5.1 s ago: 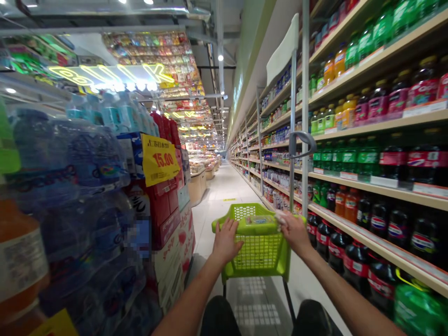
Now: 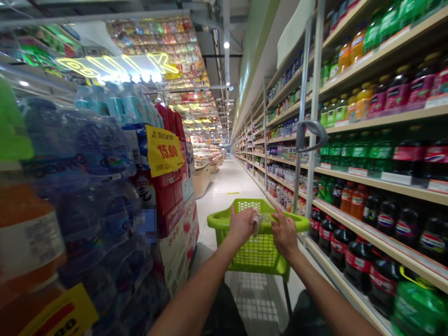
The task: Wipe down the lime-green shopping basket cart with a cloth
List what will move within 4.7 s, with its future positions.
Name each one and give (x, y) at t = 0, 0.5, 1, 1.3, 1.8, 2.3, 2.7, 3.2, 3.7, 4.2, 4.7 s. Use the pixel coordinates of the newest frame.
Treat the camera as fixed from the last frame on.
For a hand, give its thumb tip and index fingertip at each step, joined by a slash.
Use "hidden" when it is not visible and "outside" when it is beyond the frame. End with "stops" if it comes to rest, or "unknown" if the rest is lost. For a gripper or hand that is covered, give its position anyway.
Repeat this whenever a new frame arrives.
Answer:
small whitish cloth: (256, 222) (276, 227) (272, 227) (245, 220) (242, 220) (250, 226) (265, 223) (294, 219) (290, 213) (277, 212) (271, 211)
left hand: (250, 218)/(256, 214) (266, 221)/(271, 217) (263, 224)/(269, 216) (242, 217)/(246, 209) (237, 234)/(236, 215) (242, 228)/(239, 215) (243, 229)/(240, 216) (246, 227)/(241, 215) stops
right hand: (273, 221)/(274, 205) (286, 218)/(286, 204) (285, 218)/(285, 203) (266, 219)/(265, 204) (249, 224)/(245, 215) (265, 229)/(257, 220) (269, 226)/(263, 221) (288, 219)/(285, 211) (289, 218)/(284, 211) (280, 221)/(274, 213) (275, 221)/(268, 214)

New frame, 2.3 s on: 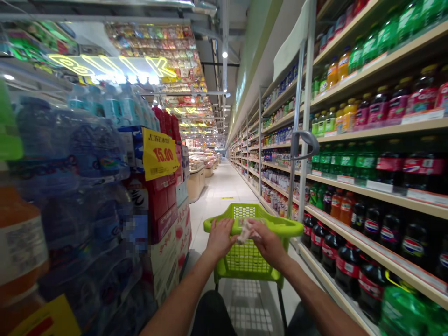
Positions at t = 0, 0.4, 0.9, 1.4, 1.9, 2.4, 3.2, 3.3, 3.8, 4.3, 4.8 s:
lime-green shopping basket cart: (249, 241) (249, 243) (249, 240) (248, 240) (249, 240) (249, 241) (249, 239) (250, 241) (243, 241) (242, 246) (241, 246)
small whitish cloth: (246, 231) (260, 229) (288, 225) (284, 219) (271, 217) (266, 217) (257, 217) (265, 221) (272, 224) (281, 226) (285, 219)
left hand: (238, 234)/(235, 221) (239, 235)/(235, 221) (241, 233)/(237, 221) (241, 232)/(237, 220) (241, 232)/(236, 220) (242, 233)/(238, 220) (242, 232)/(232, 229) (249, 237)/(241, 231) (264, 252)/(258, 229) (260, 255)/(258, 231) (250, 261)/(249, 235)
right hand: (260, 235)/(252, 226) (264, 232)/(258, 227) (282, 225)/(279, 217) (283, 224)/(279, 217) (275, 226)/(269, 219) (270, 227)/(263, 220) (259, 225)/(254, 219) (269, 220)/(265, 216) (278, 229)/(271, 226) (283, 232)/(277, 223) (281, 229)/(277, 223)

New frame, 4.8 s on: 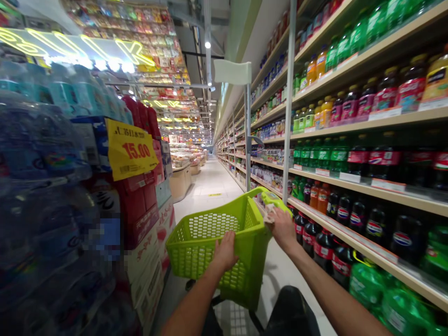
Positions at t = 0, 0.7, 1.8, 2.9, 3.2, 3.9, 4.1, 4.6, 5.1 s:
lime-green shopping basket cart: (225, 245) (226, 245) (224, 245) (224, 246) (229, 244) (234, 243) (236, 241) stops
small whitish cloth: (268, 214) (253, 261) (250, 233) (233, 226) (253, 229) (228, 230) (204, 236) (213, 237) (221, 239)
left hand: (235, 259)/(233, 232) (235, 261)/(234, 233) (224, 262)/(223, 236) (236, 225)/(237, 218) (251, 234)/(253, 223) (223, 241)/(228, 232) (206, 246)/(211, 235) unknown
right hand: (264, 224)/(261, 218) (261, 265)/(253, 263) (256, 249)/(247, 243) (239, 222)/(235, 213) (257, 216)/(257, 205) (257, 222)/(256, 216) (257, 223)/(256, 218) (259, 226)/(258, 225) (260, 226)/(260, 225)

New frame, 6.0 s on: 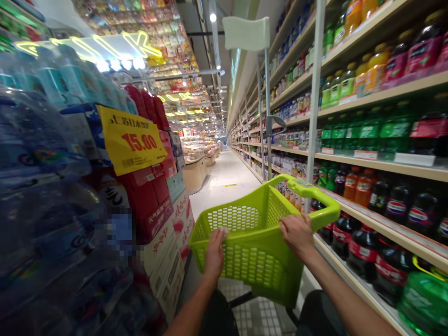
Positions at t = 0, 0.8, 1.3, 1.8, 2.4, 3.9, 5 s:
small whitish cloth: (223, 232) (203, 232) (223, 228) (228, 227) (253, 225) (254, 225) (268, 228)
left hand: (217, 247)/(223, 230) (204, 247)/(210, 228) (220, 244)/(226, 226) (224, 244)/(231, 225) (243, 240)/(251, 224) (245, 240)/(254, 225) (268, 238)/(267, 220)
right hand: (282, 221)/(280, 221) (278, 222)/(276, 223) (280, 223)/(275, 218) (279, 224)/(273, 217) stops

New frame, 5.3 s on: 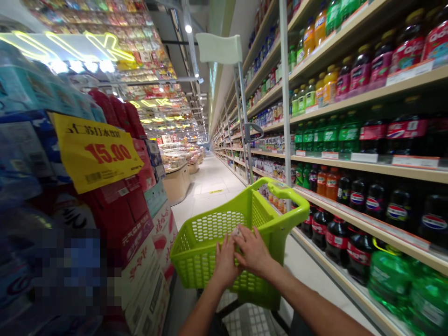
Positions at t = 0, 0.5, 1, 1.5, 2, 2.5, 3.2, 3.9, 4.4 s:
lime-green shopping basket cart: (235, 241) (238, 238) (240, 236) (240, 236) (238, 237) (236, 240) (240, 233) (241, 230) (242, 227)
small whitish cloth: (237, 234) (282, 202) (300, 192) (292, 199) (263, 223) (234, 242) (212, 236) (215, 244) (236, 245)
left hand: (239, 263)/(234, 236) (234, 260)/(228, 236) (237, 261)/(233, 236) (238, 263)/(234, 236) (249, 244)/(245, 225) (222, 238)/(232, 238) (177, 270)/(185, 249) (183, 272)/(192, 252) (208, 261)/(215, 239)
right hand: (237, 252)/(233, 234) (281, 211)/(275, 204) (297, 198)/(292, 196) (297, 203)/(289, 198) (273, 221)/(261, 218) (241, 245)/(233, 233) (212, 242)/(205, 237) (218, 263)/(211, 260) (237, 253)/(230, 251)

